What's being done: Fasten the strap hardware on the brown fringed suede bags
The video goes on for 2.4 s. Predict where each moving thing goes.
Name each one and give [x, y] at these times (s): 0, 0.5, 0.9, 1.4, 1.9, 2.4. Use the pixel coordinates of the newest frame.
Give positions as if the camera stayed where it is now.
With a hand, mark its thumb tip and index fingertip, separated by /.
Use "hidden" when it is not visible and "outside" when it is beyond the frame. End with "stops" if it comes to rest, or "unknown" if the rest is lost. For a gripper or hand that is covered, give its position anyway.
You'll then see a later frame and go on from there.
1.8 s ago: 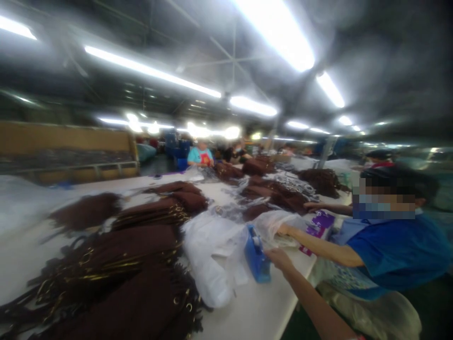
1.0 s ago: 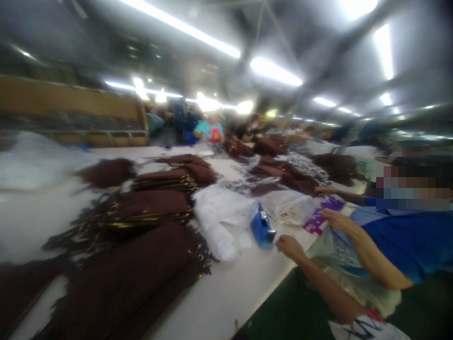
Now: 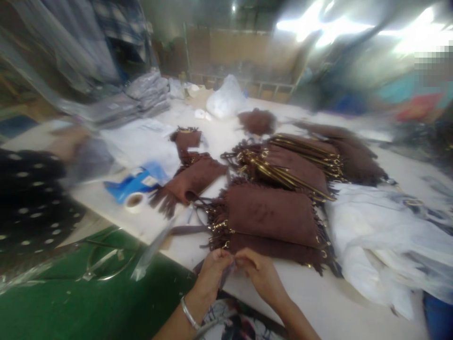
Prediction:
brown strap in clear plastic sleeve: [226, 271] [229, 270] [230, 270] [232, 270] [231, 272] [234, 276]
right hand: [243, 262]/[235, 265] [242, 261]/[233, 263] [241, 260]/[234, 264] [242, 261]/[237, 252] [243, 261]/[240, 253] [246, 267]/[243, 265]

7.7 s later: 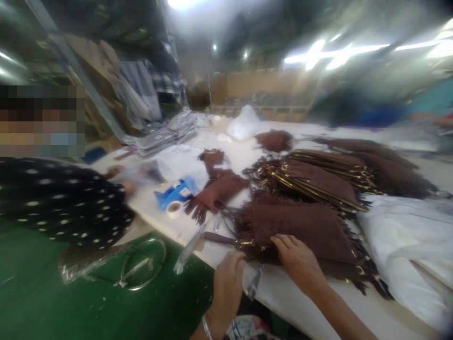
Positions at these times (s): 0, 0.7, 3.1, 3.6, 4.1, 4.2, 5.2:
brown wrist strap with gold clasp: [219, 239] [236, 255] hidden hidden hidden hidden [222, 272]
piece of clear tape: hidden hidden hidden hidden outside outside [320, 297]
left hand: [241, 259]/[247, 255] [230, 252]/[234, 249] unknown

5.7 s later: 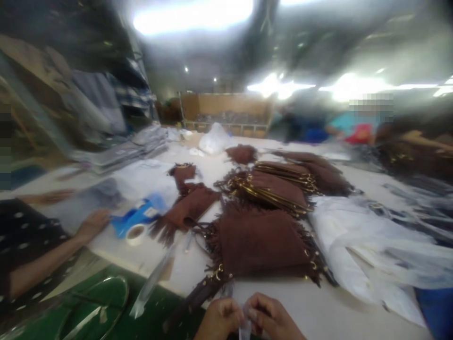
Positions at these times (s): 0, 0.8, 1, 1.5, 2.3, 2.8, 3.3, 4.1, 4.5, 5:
brown strap in clear plastic sleeve: [244, 326] [222, 296] [222, 303] [220, 299] [211, 303] [210, 304] [205, 301] [206, 300] [214, 290] [218, 292]
left hand: [245, 308]/[239, 317] [225, 318]/[224, 326] [223, 320]/[221, 336] [221, 327]/[215, 328] [213, 323]/[209, 324] [206, 310]/[207, 324] [202, 312]/[202, 323] [204, 315]/[200, 325] [209, 296]/[210, 305] [215, 296]/[212, 309]
right hand: [250, 305]/[249, 312] [233, 294]/[236, 305] [230, 297]/[236, 311] [224, 300]/[231, 314] [215, 296]/[222, 313] [218, 272]/[223, 283] [217, 276]/[221, 283] [213, 281]/[217, 283] [214, 286]/[218, 285] [217, 293]/[219, 288]

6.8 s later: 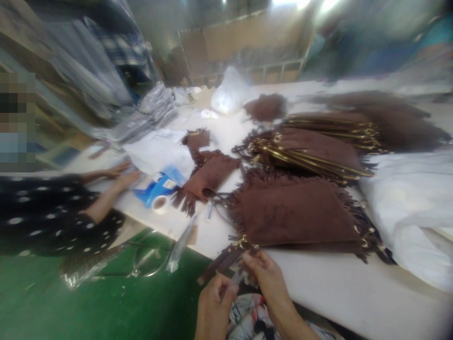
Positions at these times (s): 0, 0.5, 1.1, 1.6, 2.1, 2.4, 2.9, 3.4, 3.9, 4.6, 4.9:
brown strap in clear plastic sleeve: [238, 273] [241, 269] [247, 265] [254, 268] [255, 265] [257, 266] [258, 268] [258, 266] [258, 265] [259, 267] [260, 268]
left hand: [235, 284]/[234, 293] [244, 279]/[242, 286] [253, 269]/[252, 273] [255, 257]/[261, 268] [254, 251]/[262, 267] [258, 247]/[261, 261] [259, 247]/[259, 254] [257, 247]/[261, 255] [255, 247]/[259, 253] [259, 250]/[255, 252] [257, 251]/[257, 253]
right hand: [245, 255]/[247, 260] [247, 257]/[251, 264] [252, 257]/[252, 263] [261, 246]/[262, 258] [262, 247]/[262, 258] [262, 248]/[260, 257] [265, 252]/[263, 262] [263, 248]/[262, 257] [263, 249]/[261, 256] stops

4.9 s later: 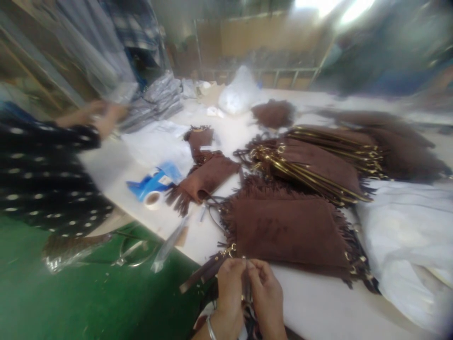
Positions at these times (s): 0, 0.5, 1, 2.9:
right hand: [250, 262]/[249, 265] [252, 267]/[247, 266] [247, 274]/[243, 271] unknown

